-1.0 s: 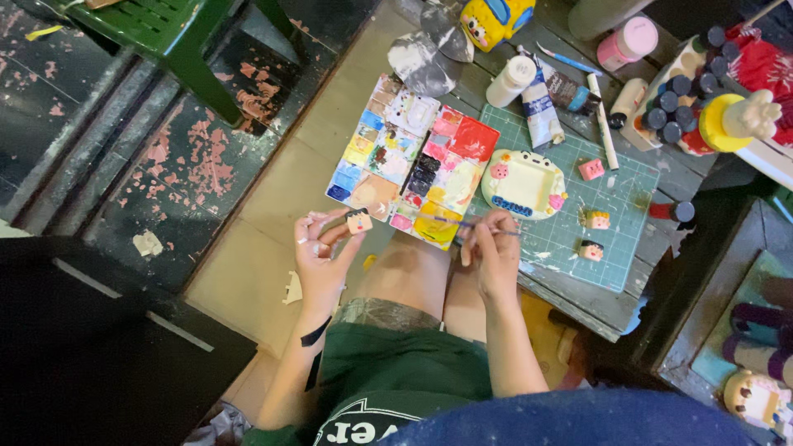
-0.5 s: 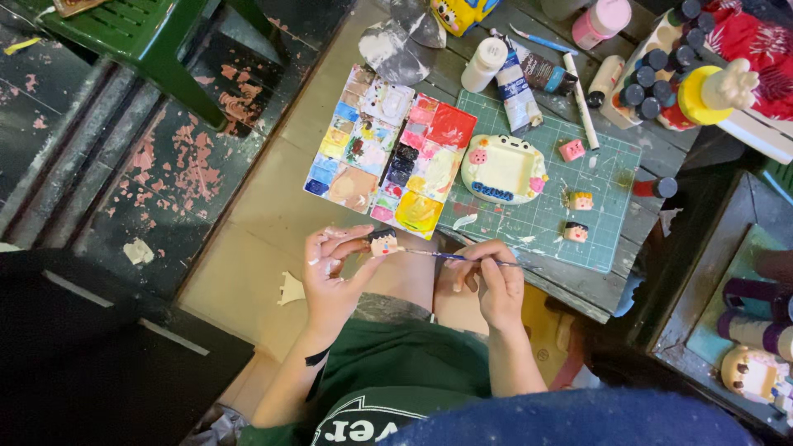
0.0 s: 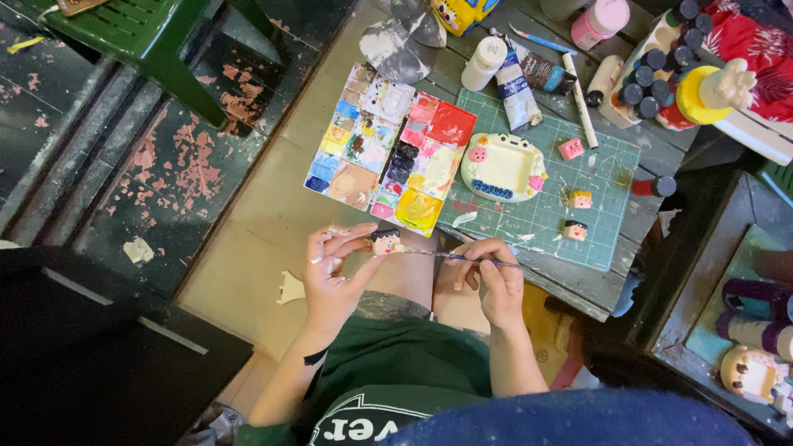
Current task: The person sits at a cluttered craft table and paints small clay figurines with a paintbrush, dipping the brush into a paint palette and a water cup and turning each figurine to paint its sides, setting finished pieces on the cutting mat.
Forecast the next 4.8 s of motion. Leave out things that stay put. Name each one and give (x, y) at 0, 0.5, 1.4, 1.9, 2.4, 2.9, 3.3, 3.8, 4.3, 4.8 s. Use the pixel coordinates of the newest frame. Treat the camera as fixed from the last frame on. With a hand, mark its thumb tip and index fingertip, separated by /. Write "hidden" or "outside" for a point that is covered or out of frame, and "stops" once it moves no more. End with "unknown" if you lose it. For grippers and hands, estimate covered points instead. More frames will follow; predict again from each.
black-haired clay head figurine: (387, 243) (388, 245) (385, 248) (388, 259) stops
thin purple paintbrush: (461, 256) (464, 259) (472, 256) (466, 254) (467, 257) (468, 264) (483, 294) (477, 298) stops
left hand: (381, 257)/(346, 235) (381, 260)/(349, 238) (380, 264)/(348, 238) (384, 274)/(355, 243) (384, 274)/(356, 247) (389, 274)/(353, 248) (395, 275)/(354, 252) stops
right hand: (484, 260)/(473, 257) (486, 259)/(474, 256) (497, 250)/(485, 251) (491, 248)/(477, 252) (490, 248)/(477, 252) (498, 260)/(486, 261) (504, 304)/(495, 292) (490, 306)/(481, 296) stops

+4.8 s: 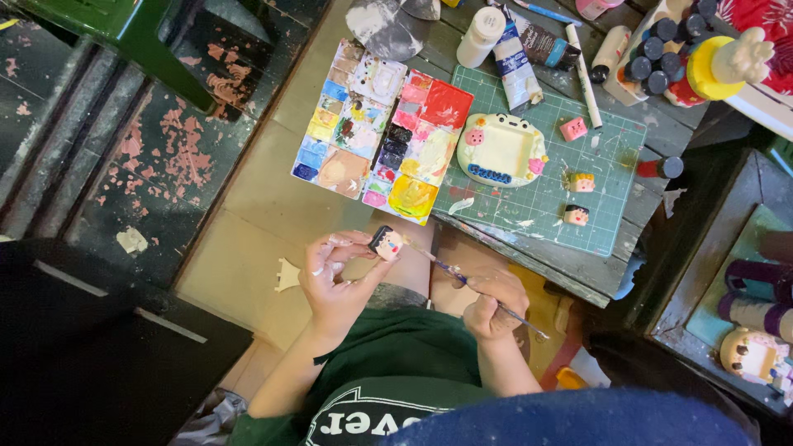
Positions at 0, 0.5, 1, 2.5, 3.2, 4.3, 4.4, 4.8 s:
black-haired clay head figurine: (387, 243) (382, 241) (385, 238) (398, 248) (404, 247) (422, 242) (451, 234) (572, 165)
thin purple paintbrush: (471, 284) (480, 286) (522, 249) (478, 269) (481, 269) (589, 279) (615, 292) (586, 281)
left hand: (390, 262)/(347, 240) (389, 260)/(338, 237) (384, 256)/(341, 240) (400, 272)/(368, 240) (402, 265)/(360, 239) (416, 256)/(385, 222) (446, 245)/(415, 210) (580, 178)/(572, 140)
right hand: (487, 291)/(477, 284) (496, 295)/(482, 285) (542, 262)/(536, 254) (501, 268)/(507, 264) (497, 268)/(502, 264) (603, 284)/(603, 281) (635, 298)/(630, 295) (598, 285)/(593, 283)

